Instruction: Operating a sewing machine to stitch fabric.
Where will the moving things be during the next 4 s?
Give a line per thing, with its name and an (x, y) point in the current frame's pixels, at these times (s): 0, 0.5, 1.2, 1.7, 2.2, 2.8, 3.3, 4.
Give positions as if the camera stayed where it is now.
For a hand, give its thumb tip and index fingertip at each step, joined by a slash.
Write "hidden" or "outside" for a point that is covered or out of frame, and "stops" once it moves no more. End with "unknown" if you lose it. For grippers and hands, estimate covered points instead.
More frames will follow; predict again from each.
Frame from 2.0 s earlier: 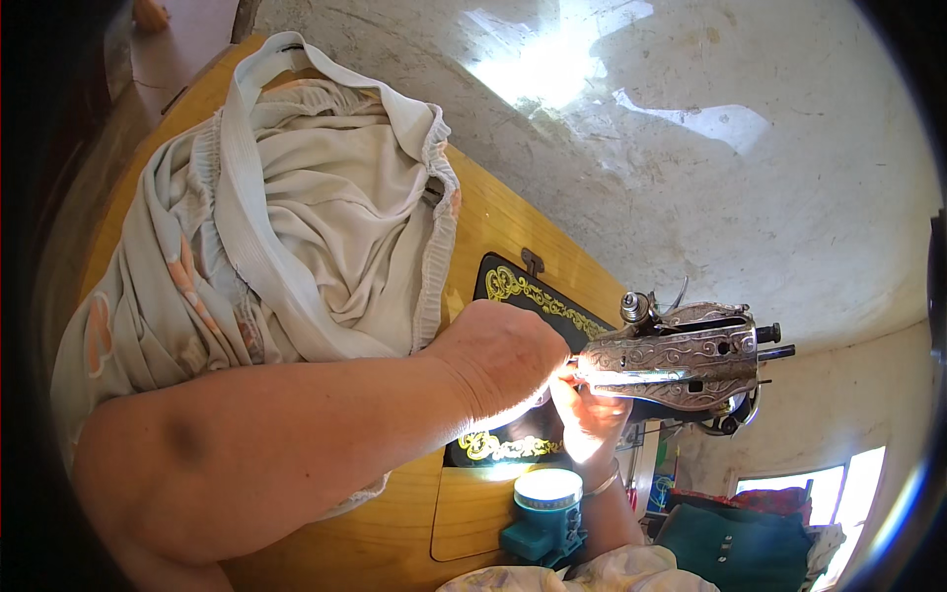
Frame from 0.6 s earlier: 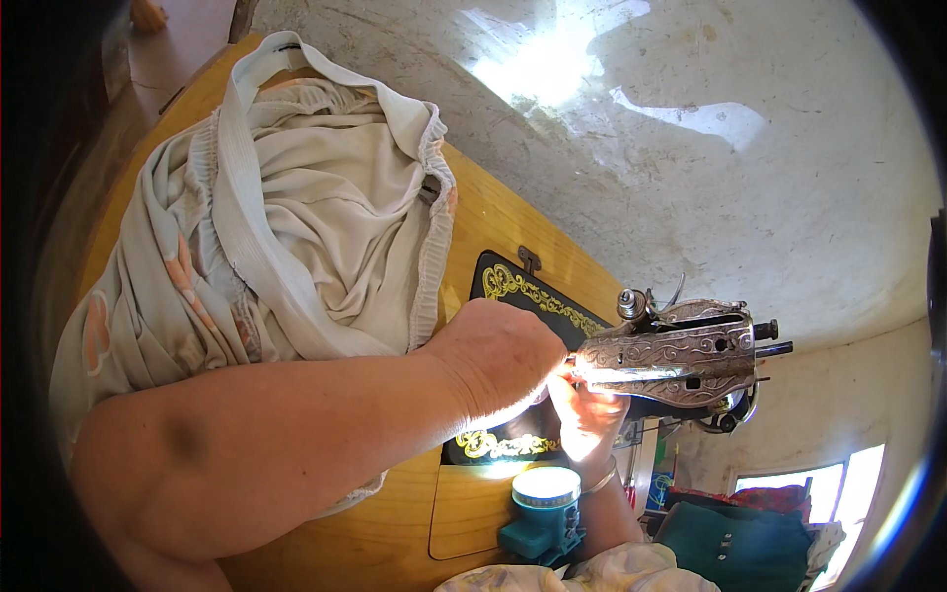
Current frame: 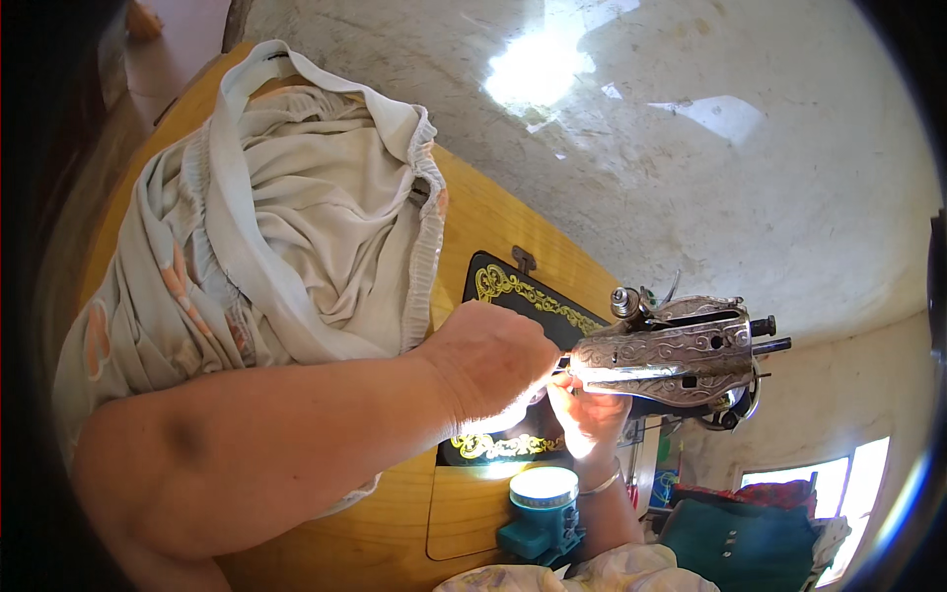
left hand: (510, 374)/(524, 363) (525, 367)/(524, 371) (520, 378)/(516, 381) (531, 363)/(535, 361) (525, 363)/(529, 361) (527, 366)/(530, 361) (532, 365)/(531, 367) (534, 358)/(533, 368)
right hand: (554, 394)/(577, 365) (549, 392)/(572, 358) (544, 393)/(559, 371) (555, 385)/(570, 370) (554, 381)/(582, 354) stops

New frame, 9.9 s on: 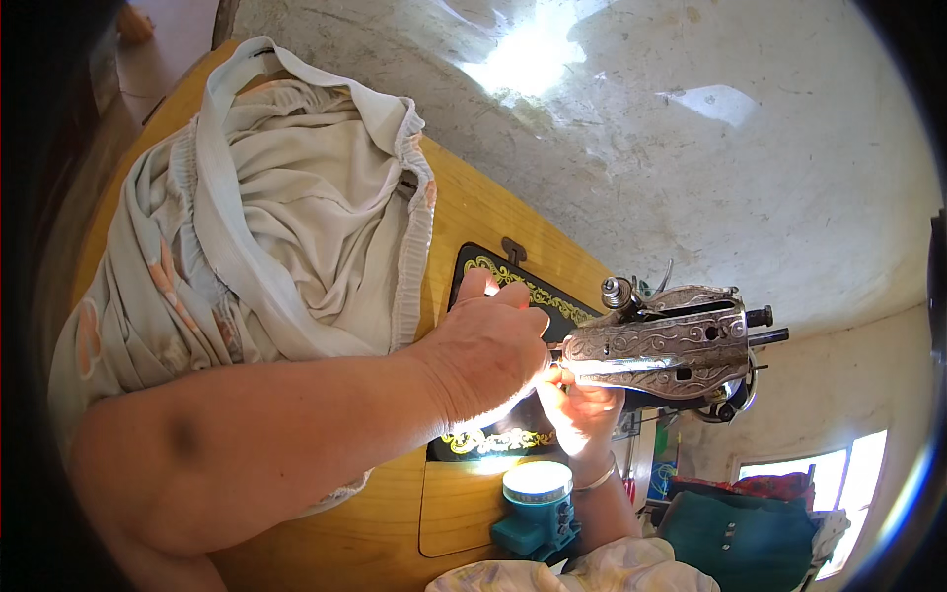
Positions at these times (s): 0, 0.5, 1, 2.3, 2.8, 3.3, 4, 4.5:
right hand: (538, 396)/(557, 364) (544, 383)/(576, 351) stops

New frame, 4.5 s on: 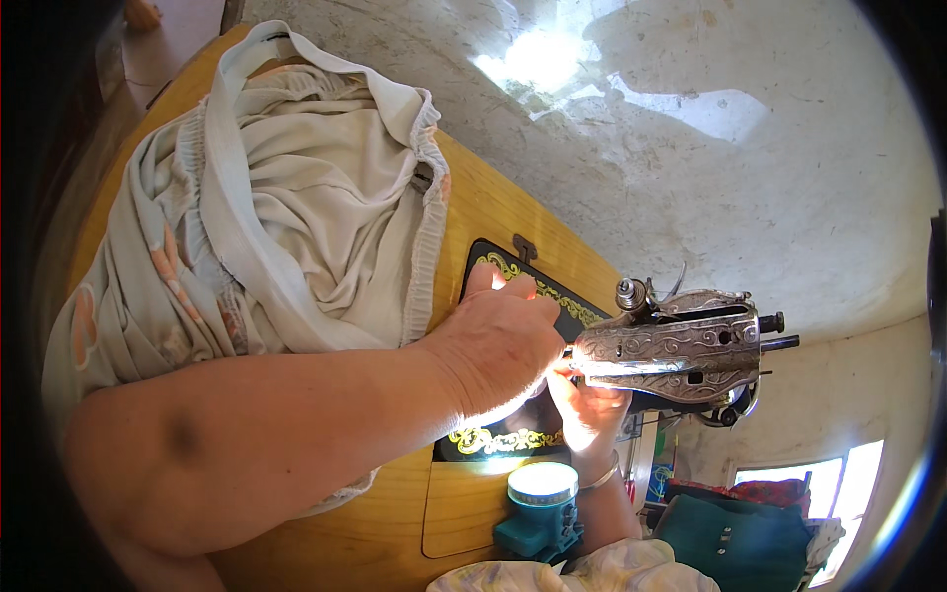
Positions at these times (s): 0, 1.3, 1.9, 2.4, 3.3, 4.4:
left hand: (532, 360)/(533, 361) (532, 361)/(534, 363) (532, 359)/(533, 361) (529, 361)/(531, 359) (511, 320)/(534, 311) (556, 558)/(574, 549)
right hand: (547, 386)/(575, 352) (548, 384)/(578, 350) (543, 382)/(571, 352) (546, 380)/(571, 358) (623, 495)/(621, 488) (602, 565)/(608, 560)

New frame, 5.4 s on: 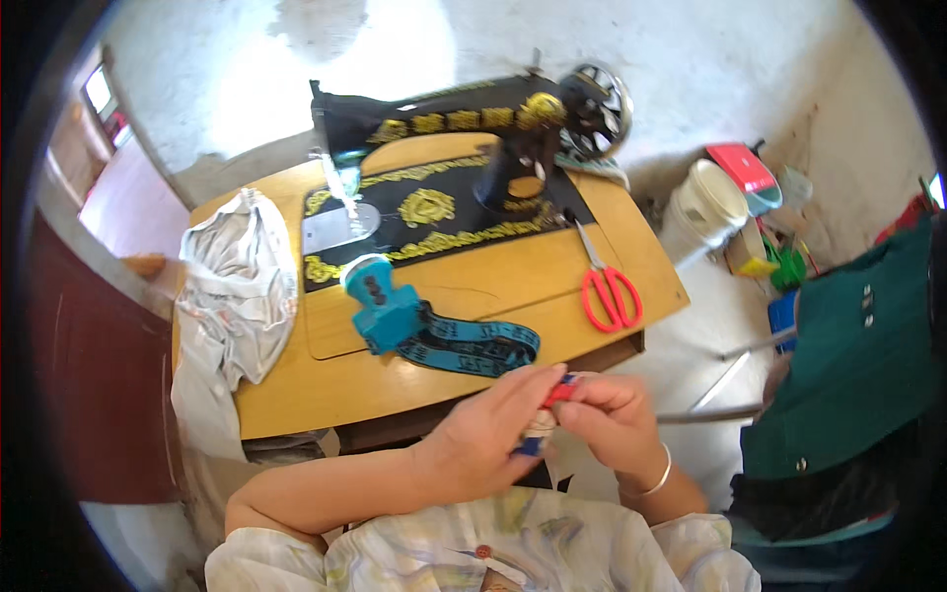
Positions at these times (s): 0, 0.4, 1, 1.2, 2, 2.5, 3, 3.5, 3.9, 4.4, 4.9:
teal headlamp with strap: (385, 308) (377, 298) (415, 309) (499, 294) (601, 269) (432, 185) (428, 176) (431, 174) (445, 167) stops
red, blue and grey patterned fabric scrap: (545, 413) (291, 349) (321, 280) (354, 287) (364, 261) (361, 260) (358, 260) (357, 260) (358, 261) (358, 261) (364, 269)
left hand: (543, 450)/(556, 370) (295, 339)/(295, 320) (315, 263)/(316, 248) (328, 258)/(313, 224) (368, 292)/(364, 252) unknown
right hand: (566, 402)/(556, 402) (382, 349)/(398, 259) (426, 349)/(432, 259) (513, 339)/(518, 247) (630, 303)/(599, 224) (439, 183)/(438, 168) (442, 174)/(459, 161) (443, 139)/(456, 117) stops

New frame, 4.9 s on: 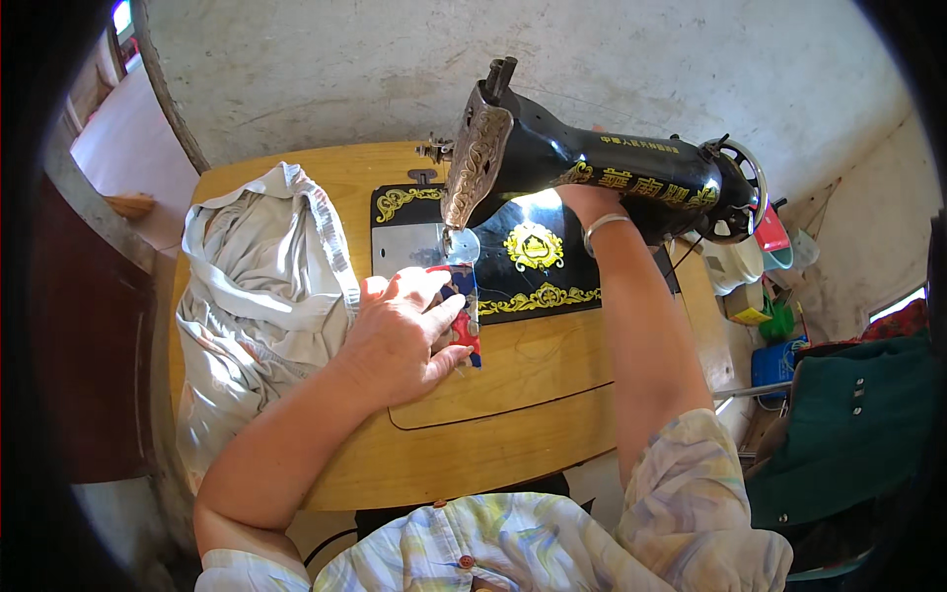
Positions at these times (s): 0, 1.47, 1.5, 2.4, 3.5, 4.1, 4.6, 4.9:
teal headlamp with strap: (545, 195) (567, 191) stops
red, blue and grey patterned fabric scrap: (456, 311) (455, 294) (455, 295) (454, 289) stops
left hand: (462, 355)/(455, 301) (455, 331)/(447, 280) (454, 330)/(446, 281) (457, 324)/(448, 269) (460, 318)/(452, 264) (456, 318)/(448, 265) (453, 318)/(442, 273) (451, 319)/(445, 276)
right hand: (541, 160)/(553, 133) (510, 263)/(514, 228) (501, 266)/(503, 229) (761, 149)/(755, 160) (728, 244)/(717, 243) (512, 276)/(521, 272) (504, 246)/(516, 240) (496, 241)/(498, 234)

